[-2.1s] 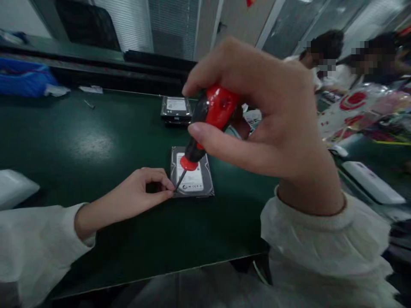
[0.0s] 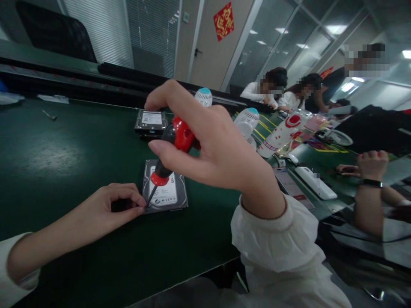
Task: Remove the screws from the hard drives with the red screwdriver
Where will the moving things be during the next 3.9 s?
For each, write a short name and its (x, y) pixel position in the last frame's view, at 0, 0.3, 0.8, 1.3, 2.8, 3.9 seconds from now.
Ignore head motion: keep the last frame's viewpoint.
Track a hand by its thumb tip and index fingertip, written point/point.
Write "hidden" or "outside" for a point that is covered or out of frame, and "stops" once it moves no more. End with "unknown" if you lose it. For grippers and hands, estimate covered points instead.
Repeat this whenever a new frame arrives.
red and black screwdriver: (172, 144) (172, 141) (171, 146) (172, 146) (164, 160) (220, 193)
left hand: (147, 206)/(142, 215) (146, 207)/(141, 215) (145, 206)/(141, 214) (144, 206)/(140, 215) (144, 207)/(142, 212) (142, 204)/(141, 206)
right hand: (149, 146)/(147, 117) (149, 144)/(147, 118) (164, 153)/(143, 124) (152, 153)/(146, 123) (146, 172)/(128, 115) (220, 202)/(227, 197)

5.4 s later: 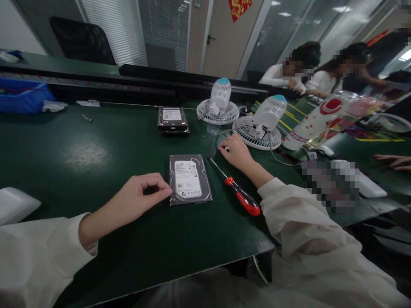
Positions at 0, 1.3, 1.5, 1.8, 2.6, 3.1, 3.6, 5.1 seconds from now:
left hand: (171, 190)/(170, 197) (161, 181)/(169, 179) (161, 181)/(169, 180) (160, 181)/(169, 180) (161, 182)/(172, 175) stops

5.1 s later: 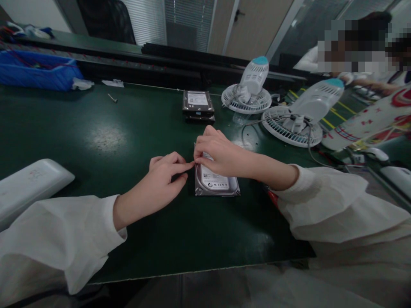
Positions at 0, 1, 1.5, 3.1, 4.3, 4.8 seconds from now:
left hand: (185, 173)/(199, 168) (185, 173)/(198, 168) (185, 172)/(199, 168) (198, 164)/(196, 158) (195, 162)/(196, 161) (196, 162)/(195, 162)
right hand: (197, 159)/(199, 164) (196, 158)/(197, 162) (201, 151)/(201, 153) unknown

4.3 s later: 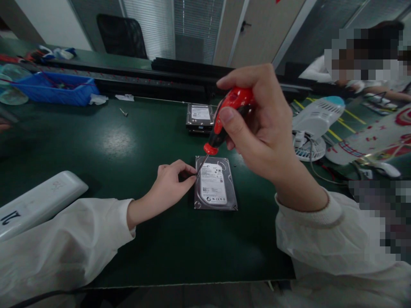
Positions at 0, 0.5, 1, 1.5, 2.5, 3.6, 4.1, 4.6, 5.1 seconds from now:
right hand: (225, 114)/(214, 94) (220, 125)/(226, 86) (226, 124)/(215, 80) (231, 119)/(219, 72) (224, 130)/(210, 76) (221, 110)/(220, 111) (223, 99)/(219, 102) unknown

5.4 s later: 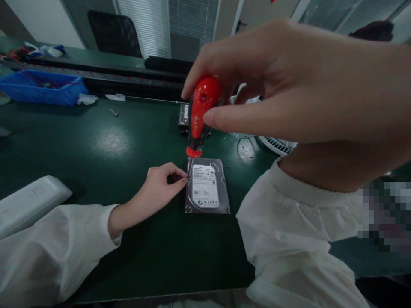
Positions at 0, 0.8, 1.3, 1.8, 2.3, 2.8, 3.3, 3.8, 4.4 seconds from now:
red and black screwdriver: (199, 127) (202, 131) (201, 125) (204, 130) (204, 131) (204, 126) (203, 127) (206, 133) (203, 127)
right hand: (206, 114)/(200, 111) (202, 114)/(209, 108) (206, 117)/(196, 109) (203, 114)/(209, 107) (201, 115)/(206, 110) (208, 119)/(203, 111) (207, 120)/(203, 112) (206, 120)/(216, 116) (211, 121)/(206, 113)

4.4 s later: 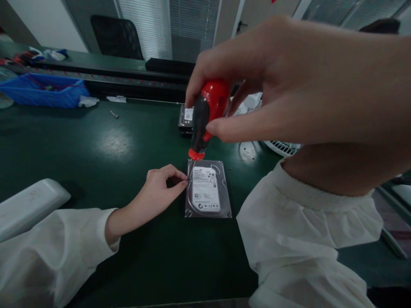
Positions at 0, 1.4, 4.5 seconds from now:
right hand: (210, 124)/(205, 115) (200, 126)/(213, 122) (205, 127)/(203, 109)

